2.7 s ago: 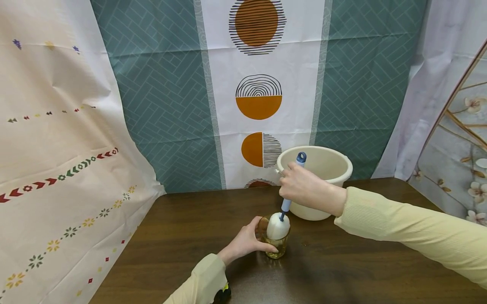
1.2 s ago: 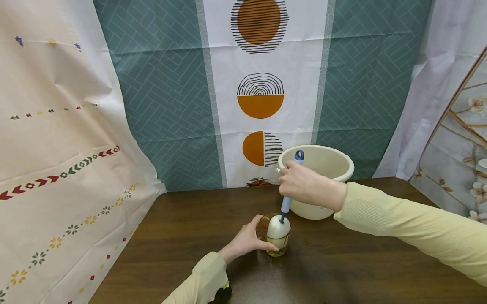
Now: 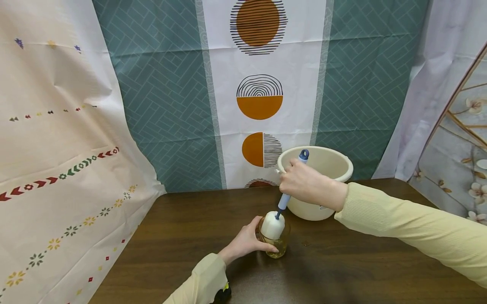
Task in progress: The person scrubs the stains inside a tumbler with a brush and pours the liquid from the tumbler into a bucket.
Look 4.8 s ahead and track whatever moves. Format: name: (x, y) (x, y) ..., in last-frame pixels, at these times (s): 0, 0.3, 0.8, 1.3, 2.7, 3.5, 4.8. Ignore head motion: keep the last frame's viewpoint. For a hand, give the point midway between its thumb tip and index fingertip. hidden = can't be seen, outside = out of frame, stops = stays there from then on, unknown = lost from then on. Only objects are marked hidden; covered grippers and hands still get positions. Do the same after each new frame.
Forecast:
right hand: (288, 185) (290, 184) (291, 184) (290, 184) (286, 183) (287, 188) (286, 196)

